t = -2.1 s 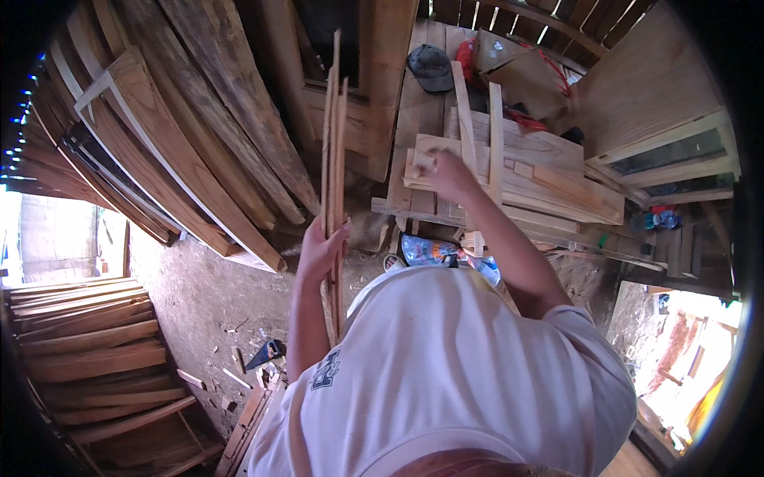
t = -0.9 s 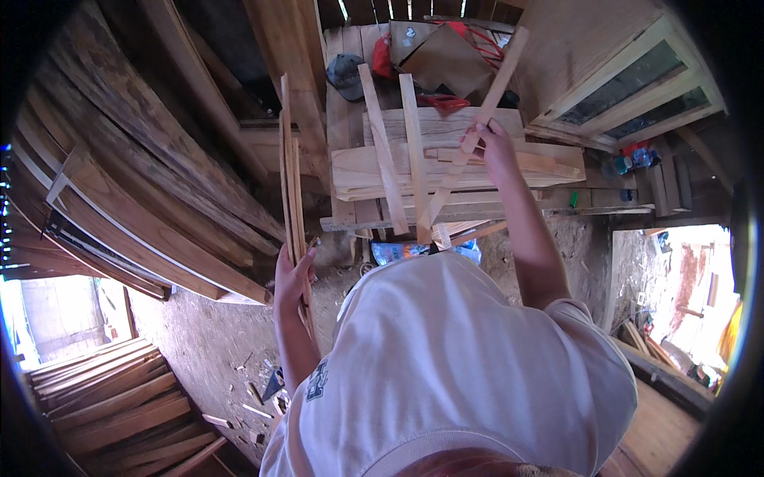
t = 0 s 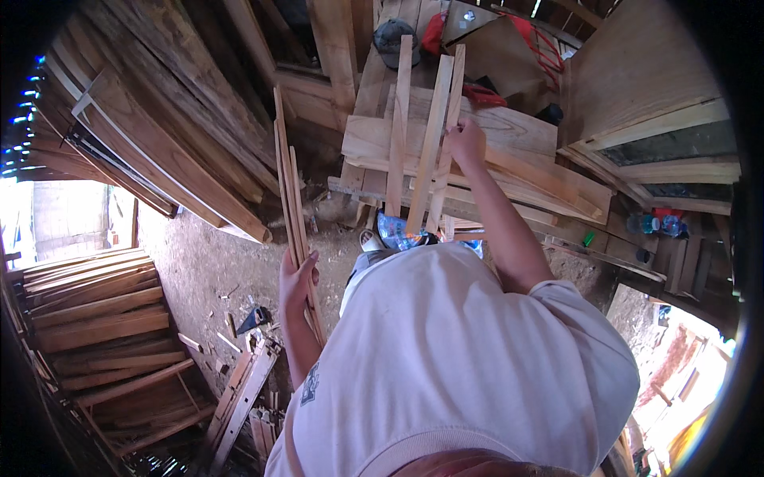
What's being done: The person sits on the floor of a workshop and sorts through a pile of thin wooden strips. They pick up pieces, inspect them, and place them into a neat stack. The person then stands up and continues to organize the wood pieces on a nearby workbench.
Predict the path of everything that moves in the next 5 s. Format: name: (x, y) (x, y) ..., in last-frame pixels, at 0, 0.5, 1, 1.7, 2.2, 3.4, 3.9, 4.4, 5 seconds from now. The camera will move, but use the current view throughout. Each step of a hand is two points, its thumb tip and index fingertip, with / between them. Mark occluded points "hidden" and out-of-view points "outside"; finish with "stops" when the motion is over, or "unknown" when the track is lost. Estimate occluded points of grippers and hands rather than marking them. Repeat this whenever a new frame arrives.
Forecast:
bundle of thin wooden strips: (292, 215) (290, 207) (280, 207) (311, 163) (292, 188) (293, 202) (295, 208) (318, 178) (308, 189)
narrow reddish wooden strip: (450, 137) (450, 137) (407, 122) (400, 124) (400, 124) (400, 124) hidden hidden hidden
narrow tan wooden strip: hidden hidden hidden (309, 189) (458, 133) (445, 144) (400, 127) stops
left hand: (316, 253)/(308, 251) (310, 246)/(302, 244) (301, 253)/(294, 250) (319, 217)/(319, 204) (311, 238)/(304, 231) (314, 257)/(306, 250) (318, 261)/(310, 255) (318, 225)/(317, 221) (314, 207)/(307, 205)
right hand: (449, 127)/(456, 125) (451, 128)/(456, 126) (406, 107)/(416, 107) (318, 197)/(320, 194) (466, 103)/(472, 95) (447, 120)/(459, 107) (399, 103)/(413, 92) (349, 171)/(357, 167) (440, 131)/(443, 119)

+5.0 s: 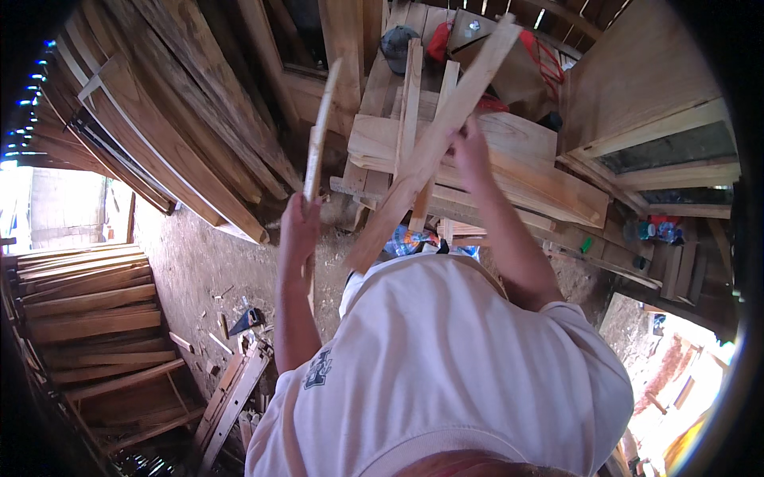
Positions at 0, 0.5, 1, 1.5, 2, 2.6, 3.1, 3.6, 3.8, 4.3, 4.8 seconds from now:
bundle of thin wooden strips: (313, 185) (301, 230) (301, 244) (306, 241) (309, 237) (290, 234) (307, 169) hidden hidden hidden hidden
long wide wooden slat: (432, 145) (470, 147) (465, 135) (459, 134) (424, 130) (404, 120) (396, 121) stops
short thin wooden strip: hidden hidden hidden hidden hidden hidden hidden (426, 132) (463, 156) (443, 164) (494, 140)
thin pale wooden strip: hidden hidden hidden hidden hidden hidden hidden (315, 137) (307, 161) (307, 205) (306, 203)
left hand: (318, 202)/(311, 201) (307, 253)/(307, 257) (307, 268)/(307, 274) (312, 267)/(312, 271) (315, 261)/(316, 264) (297, 254)/(297, 257) (304, 182)/(312, 185) (318, 144)/(332, 152) (308, 171)/(321, 179) (310, 214)/(322, 218) (310, 214)/(322, 219)
right hand: (444, 133)/(447, 122) (479, 116)/(477, 105) (474, 103)/(476, 94) (470, 105)/(472, 94) (438, 96)/(440, 90) (413, 103)/(424, 94) (326, 215)/(328, 207) (408, 175)/(413, 159) (451, 179)/(454, 167) (436, 193)/(439, 183) (507, 195)/(507, 181)

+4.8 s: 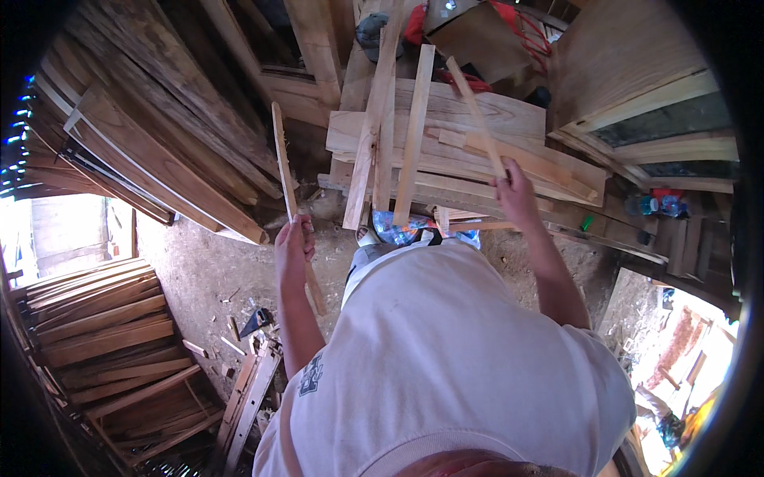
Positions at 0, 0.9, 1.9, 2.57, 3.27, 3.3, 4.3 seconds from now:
short thin wooden strip: (480, 122) (509, 150) stops
thin pale wooden strip: (291, 205) (329, 155) (440, 140) (439, 137) (479, 109) (480, 116) (507, 160)
left hand: (296, 216)/(308, 219) (327, 184)/(332, 176) (296, 227)/(302, 219) (298, 224)/(306, 218) (315, 205)/(322, 200) (315, 205)/(323, 200) (407, 186)/(397, 165)
right hand: (498, 178)/(497, 164) (475, 181)/(477, 156) (433, 187)/(432, 186) (434, 188)/(432, 187) (515, 172)/(523, 161) (524, 176)/(531, 164) (526, 176)/(536, 155)

